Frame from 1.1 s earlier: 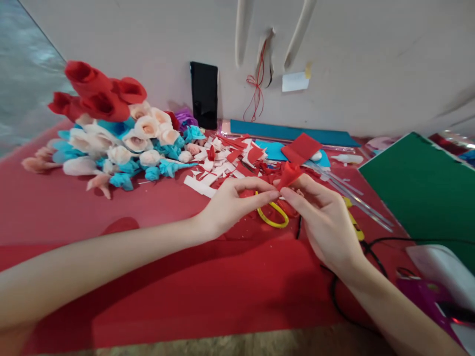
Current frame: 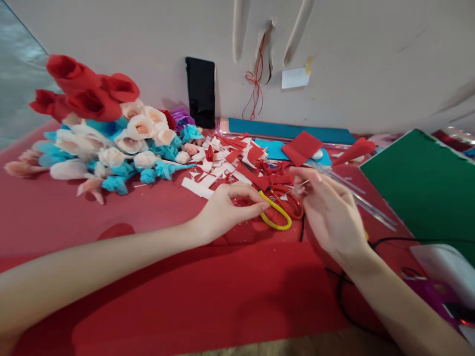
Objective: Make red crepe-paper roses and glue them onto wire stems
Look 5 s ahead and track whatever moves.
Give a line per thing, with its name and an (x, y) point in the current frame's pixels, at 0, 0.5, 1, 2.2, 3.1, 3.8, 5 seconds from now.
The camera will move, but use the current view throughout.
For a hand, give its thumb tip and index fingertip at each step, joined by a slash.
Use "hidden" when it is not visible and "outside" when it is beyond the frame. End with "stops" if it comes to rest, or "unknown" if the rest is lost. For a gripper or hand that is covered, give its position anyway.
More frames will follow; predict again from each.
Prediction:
red paper rosebud on wire stem: (356, 151) (341, 151) (317, 153) (299, 157) (296, 159) (304, 157) (327, 151)
left hand: (270, 205)/(267, 210) (259, 196)/(252, 199) (252, 197)/(232, 201) (250, 185)/(240, 195) (252, 183)/(267, 179) (267, 186)/(256, 211) (275, 216)/(290, 219)
right hand: (311, 174)/(299, 174) (306, 175)/(288, 178) (292, 185)/(275, 192) (283, 189)/(263, 196) (284, 190)/(263, 191) (299, 196)/(270, 206) (281, 216)/(280, 233)

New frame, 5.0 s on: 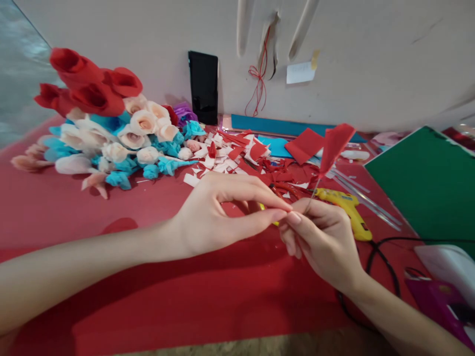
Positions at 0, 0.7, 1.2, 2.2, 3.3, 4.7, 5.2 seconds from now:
red paper rosebud on wire stem: (334, 146) (324, 148) (325, 148) (323, 148) (263, 175) (271, 175) (274, 175)
left hand: (279, 212)/(294, 216) (273, 209)/(278, 213) (271, 207)/(277, 213) (272, 209)/(275, 216) (282, 229)/(293, 229) (277, 223)/(287, 230) (285, 231)/(292, 226)
right hand: (284, 213)/(283, 229) (281, 214)/(281, 230) (283, 212)/(284, 228) (278, 213)/(279, 225) (290, 233)/(303, 269) (286, 233)/(293, 278) (287, 233)/(300, 279)

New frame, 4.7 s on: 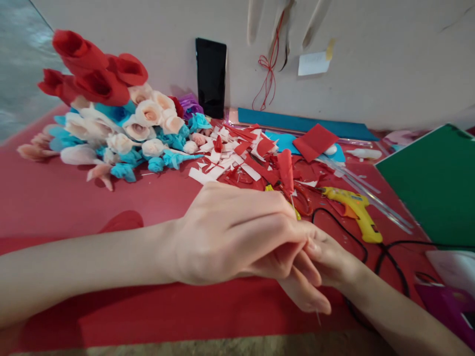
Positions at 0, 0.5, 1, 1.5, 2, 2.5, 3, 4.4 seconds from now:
red paper rosebud on wire stem: (286, 171) (289, 171) (288, 171) (287, 171) (290, 169) (291, 168) (293, 168) (329, 142)
left hand: (293, 223)/(307, 232) (301, 232)/(311, 227) (299, 232)/(310, 230) (297, 228)/(309, 228) (299, 229)/(306, 225) (302, 227)/(307, 226) (296, 229)/(305, 228) (257, 208)/(256, 208)
right hand: (301, 233)/(309, 283) (304, 234)/(317, 284) (301, 229)/(310, 277) (299, 231)/(308, 281) (300, 232)/(312, 279) (300, 228)/(308, 274) (300, 225)/(301, 270) (306, 177)/(303, 197)

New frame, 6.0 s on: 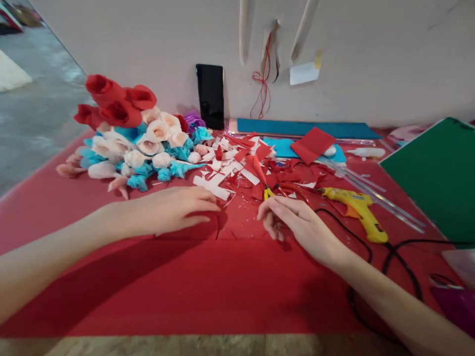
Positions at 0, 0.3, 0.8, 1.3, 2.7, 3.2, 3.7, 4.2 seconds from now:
red paper rosebud on wire stem: (259, 169) (256, 170) (255, 171) (256, 170) (295, 175) (301, 175) (294, 187) (294, 187)
red crepe-paper petal: (203, 228) (205, 227) (206, 227) (209, 228) (284, 147) (282, 158) (289, 166) (298, 169)
left hand: (207, 220)/(224, 212) (207, 227)/(218, 225) (201, 222)/(209, 231) (203, 216)/(203, 218) (288, 156)/(340, 160) unknown
right hand: (267, 201)/(263, 221) (266, 202)/(262, 224) (266, 202)/(262, 222) (265, 202)/(262, 223) (292, 205)/(295, 233) (294, 210)/(288, 228) (283, 216)/(265, 234) (286, 225)/(269, 254)

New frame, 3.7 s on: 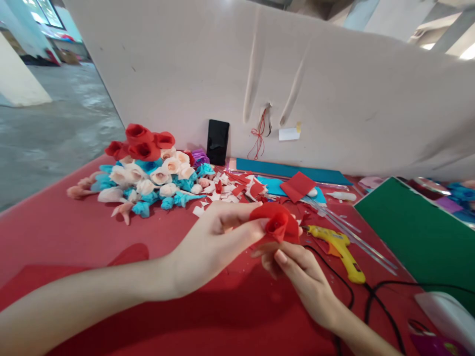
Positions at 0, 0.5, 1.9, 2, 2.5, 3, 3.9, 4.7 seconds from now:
red paper rosebud on wire stem: (278, 227) (278, 227) (277, 227) (277, 228) (275, 227) (276, 229) (280, 228) (266, 246)
red crepe-paper petal: (274, 214) (280, 216) (281, 224) (281, 224) (282, 228) (283, 230) (276, 223) (273, 249)
left hand: (268, 222)/(295, 226) (282, 248)/(290, 263) (293, 243)/(298, 245) (291, 242)/(298, 244) (286, 241)/(292, 252) (284, 246)/(289, 253) (265, 194)/(283, 199) (269, 259)/(287, 247)
right hand: (271, 249)/(256, 265) (272, 257)/(259, 282) (281, 247)/(281, 269) (281, 247)/(280, 268) (276, 247)/(278, 267) (279, 245)/(283, 273) (284, 243)/(283, 257) (276, 261)/(286, 277)

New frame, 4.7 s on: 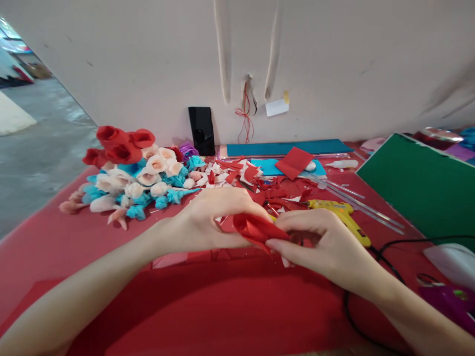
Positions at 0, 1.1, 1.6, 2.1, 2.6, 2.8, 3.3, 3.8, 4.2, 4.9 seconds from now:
red paper rosebud on wire stem: (254, 228) (265, 232) (267, 234) (265, 236) (263, 235) (263, 236) (265, 232) stops
red crepe-paper petal: (260, 231) (268, 232) (269, 233) (269, 236) (265, 235) (266, 236) (267, 230) stops
left hand: (258, 241)/(273, 227) (250, 235)/(260, 247) (253, 238)/(262, 246) (255, 242)/(264, 247) (258, 242)/(262, 242) (254, 240)/(259, 246) (263, 246)/(263, 242) (262, 246)/(264, 250) (263, 245)/(263, 246) (254, 242)/(262, 245)
right hand: (266, 242)/(278, 257) (271, 242)/(273, 253) (268, 246)/(268, 248) (269, 246)/(265, 248) (275, 235)/(271, 251) (278, 237)/(273, 251) (280, 230)/(275, 244) (269, 243)/(266, 251) stops

